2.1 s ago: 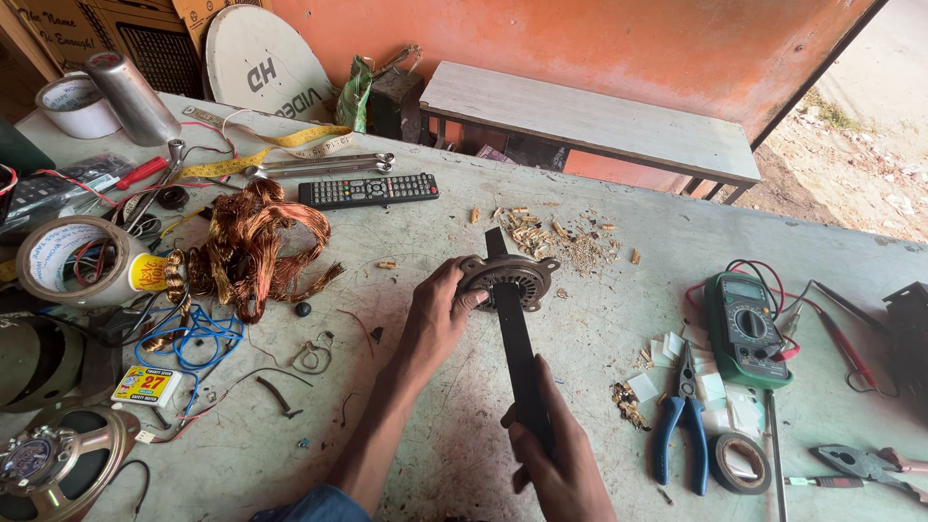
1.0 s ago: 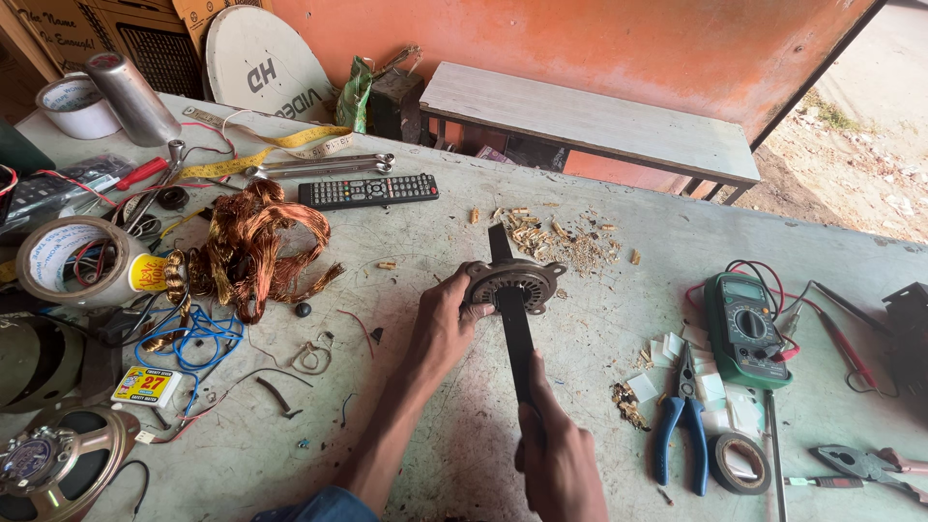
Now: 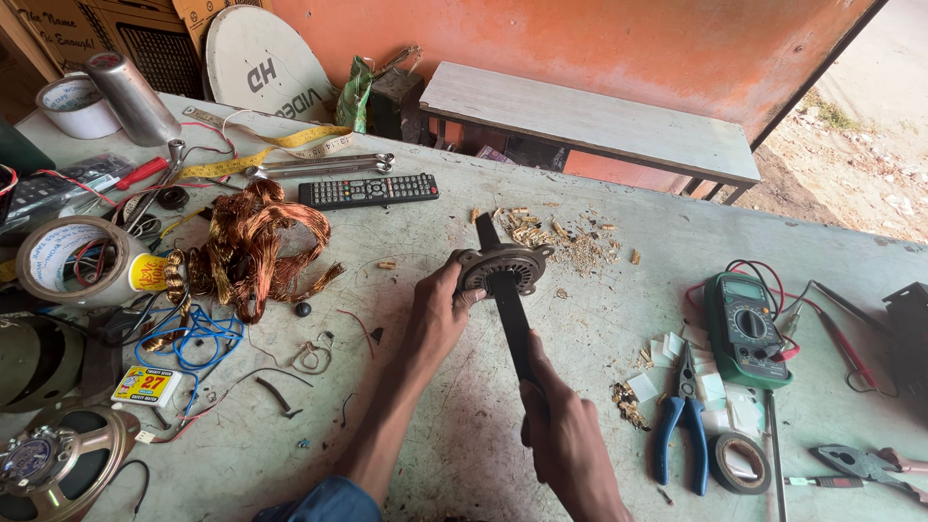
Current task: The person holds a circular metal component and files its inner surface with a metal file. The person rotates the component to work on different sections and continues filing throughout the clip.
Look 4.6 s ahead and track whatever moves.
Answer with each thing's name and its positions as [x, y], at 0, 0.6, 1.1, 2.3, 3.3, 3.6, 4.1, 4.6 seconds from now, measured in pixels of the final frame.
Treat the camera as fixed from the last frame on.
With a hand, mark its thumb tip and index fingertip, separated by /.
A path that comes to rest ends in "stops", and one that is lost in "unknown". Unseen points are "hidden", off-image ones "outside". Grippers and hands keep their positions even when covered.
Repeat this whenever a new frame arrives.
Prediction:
flat dark metal file: [515, 326] [507, 321] [511, 322] [509, 281] [512, 303] [524, 331] [514, 326] [516, 325]
left hand: [481, 287]/[470, 253] [479, 288]/[476, 260] [481, 286]/[477, 260] [463, 292]/[468, 255] [480, 292]/[481, 264] [486, 290]/[484, 258] [468, 291]/[480, 242] [477, 292]/[483, 240]
right hand: [528, 395]/[534, 342] [517, 378]/[524, 327] [514, 372]/[525, 317] [518, 329]/[524, 289] [521, 357]/[532, 308] [532, 408]/[547, 349] [521, 397]/[538, 343] [522, 397]/[536, 349]

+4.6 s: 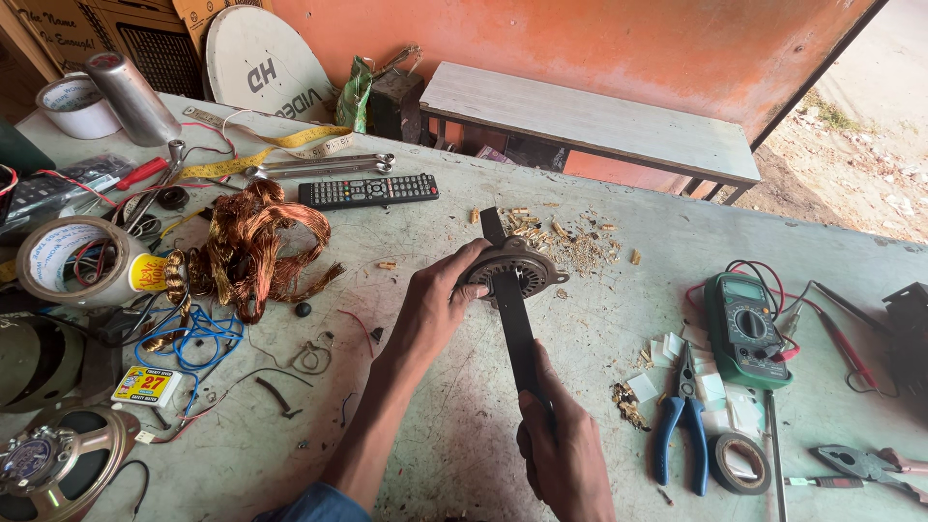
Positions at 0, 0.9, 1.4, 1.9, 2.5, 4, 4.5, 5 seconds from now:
round slotted metal motor stator: [512, 270] [478, 273] [481, 278] [485, 269] [492, 273] [509, 282] stops
flat dark metal file: [516, 325] [485, 312] [478, 283] [498, 311] [501, 305] [509, 304] [504, 261] [505, 259]
left hand: [477, 291]/[483, 240] [455, 291]/[440, 246] [467, 286]/[453, 268] [473, 278]/[437, 245] [469, 284]/[461, 263] [493, 294]/[479, 269] [488, 293]/[485, 279] [490, 295]/[486, 275]
right hand: [522, 397]/[536, 349] [493, 374]/[503, 321] [489, 331]/[494, 285] [509, 368]/[514, 314] [512, 354]/[514, 308] [515, 356]/[519, 313] [508, 323]/[510, 288] [508, 312]/[502, 300]

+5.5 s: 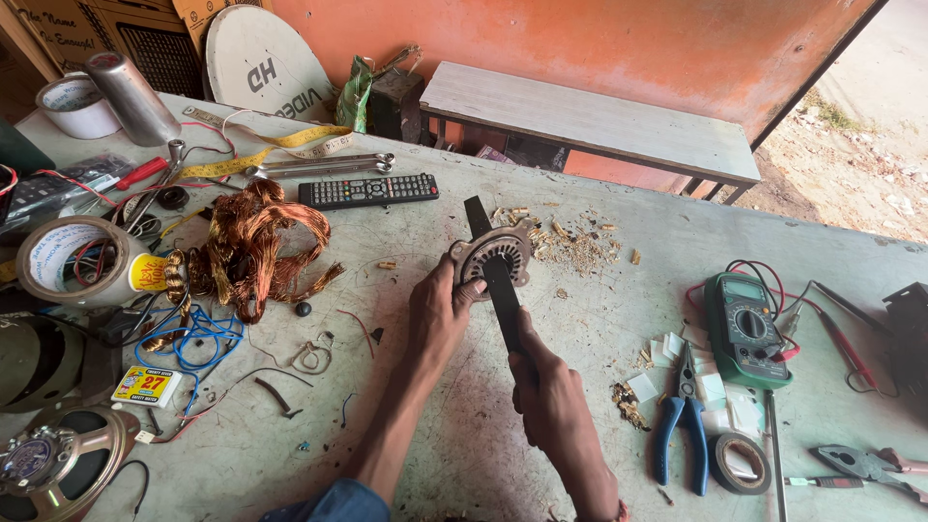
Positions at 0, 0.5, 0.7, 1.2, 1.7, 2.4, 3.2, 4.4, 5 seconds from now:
round slotted metal motor stator: [492, 261] [512, 278] [510, 279] [510, 281] [512, 279] [515, 279] [517, 281] [520, 282] [498, 304]
flat dark metal file: [506, 304] [503, 252] [514, 318] [510, 322] [515, 315] [510, 287] [507, 255] [525, 342] [511, 354]
left hand: [480, 278]/[461, 254] [479, 291]/[479, 263] [488, 289]/[477, 268] [490, 289]/[481, 274] [491, 290]/[481, 273] [488, 290]/[482, 268] [487, 290]/[488, 273] [489, 297]/[487, 270] [482, 292]/[486, 273]
right hand: [516, 353]/[522, 309] [507, 313]/[511, 278] [511, 358]/[527, 311] [512, 363]/[524, 315] [534, 381]/[537, 324] [517, 335]/[521, 296] [516, 320]/[520, 285] [537, 416]/[552, 357] [521, 414]/[524, 368]

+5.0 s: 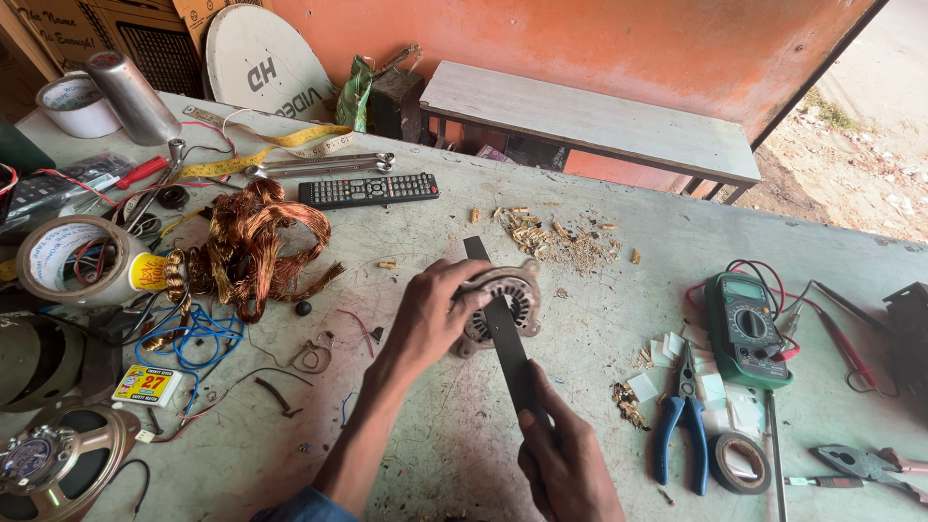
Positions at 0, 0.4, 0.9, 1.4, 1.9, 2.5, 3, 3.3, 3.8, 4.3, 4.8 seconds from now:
round slotted metal motor stator: [499, 304] [517, 301] [516, 300] [521, 292] [526, 290] [531, 294] [533, 294] [529, 290] [534, 295] stops
flat dark metal file: [512, 355] [521, 346] [513, 352] [519, 349] [526, 347] [524, 302] [515, 268] [532, 344] [536, 334] [531, 317] [529, 307]
left hand: [483, 293]/[487, 274] [497, 309]/[499, 272] [495, 307]/[484, 286] [500, 296]/[488, 279] [506, 297]/[493, 281] [507, 300]/[498, 283] [504, 304]/[500, 283] [506, 298]/[497, 279] [513, 300]/[503, 284] [514, 301]/[509, 278] [514, 305]/[506, 289]
right hand: [523, 415]/[525, 369] [527, 399]/[535, 358] [515, 413]/[527, 363] [524, 399]/[526, 358] [527, 393]/[535, 349] [526, 351]/[537, 308] [519, 328]/[524, 299] [535, 394]/[545, 343] [542, 394]/[557, 342] [539, 375]/[549, 317] [535, 363]/[540, 329]

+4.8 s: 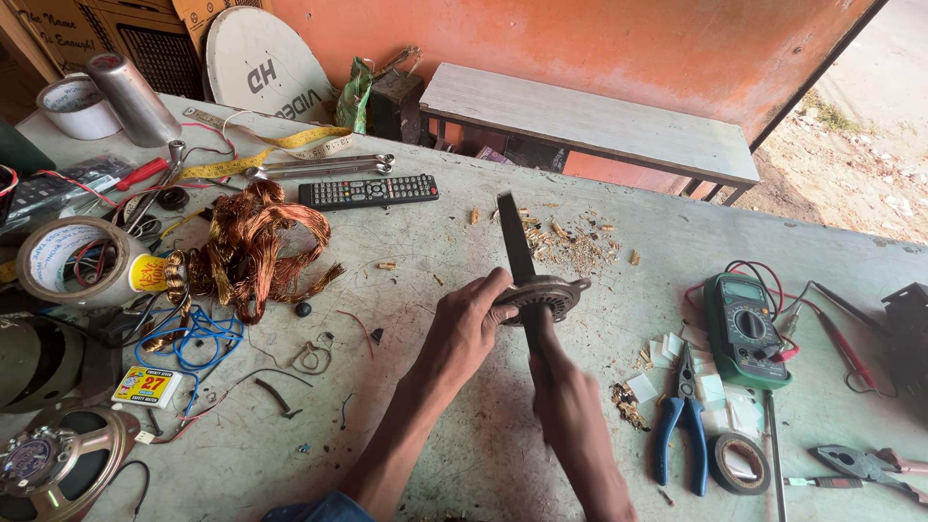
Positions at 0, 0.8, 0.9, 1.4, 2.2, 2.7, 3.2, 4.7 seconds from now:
flat dark metal file: [529, 306] [538, 354] [531, 311] [532, 316] [534, 327] [527, 339] [529, 339] [528, 272]
left hand: [514, 305]/[506, 289] [510, 300]/[506, 279] [504, 309]/[506, 292] [512, 312]/[510, 290] [489, 330]/[504, 272] [490, 325]/[496, 274] [497, 322]/[496, 276] [495, 311]/[523, 268]
right hand: [535, 362]/[540, 328] [542, 409]/[552, 348] [534, 368]/[544, 318] [534, 357]/[543, 319] [543, 399]/[558, 349] [537, 418]/[554, 356] [538, 399]/[552, 342] [529, 343]/[529, 323]

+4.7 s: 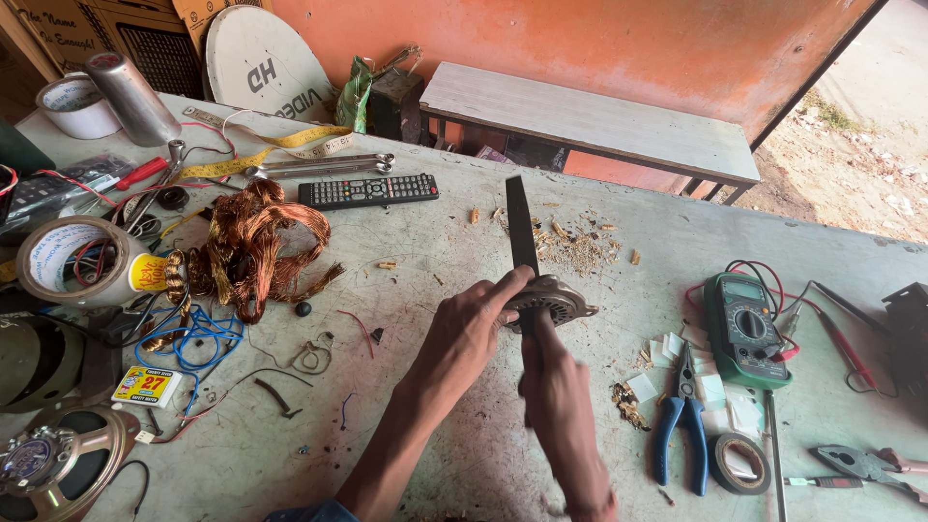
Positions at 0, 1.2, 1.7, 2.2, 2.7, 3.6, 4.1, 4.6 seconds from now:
round slotted metal motor stator: [545, 302] [529, 289] [543, 297] [555, 301] [558, 300] [580, 309] [521, 323] [521, 323]
flat dark metal file: [528, 271] [526, 334] [535, 311] [538, 262] [542, 261] [555, 277] [517, 317] [520, 326]
left hand: [495, 310]/[523, 267] [479, 303]/[497, 257] [498, 300]/[522, 262] [505, 307]/[537, 272] [508, 312]/[537, 267] [546, 310]/[570, 280] [511, 327]/[492, 283] [513, 315]/[495, 285]
right hand: [528, 343]/[529, 323] [533, 396]/[549, 335] [540, 376]/[556, 313] [544, 353]/[551, 317] [552, 339]/[554, 305] [559, 352]/[558, 333] [517, 361]/[529, 319] [520, 374]/[536, 330]

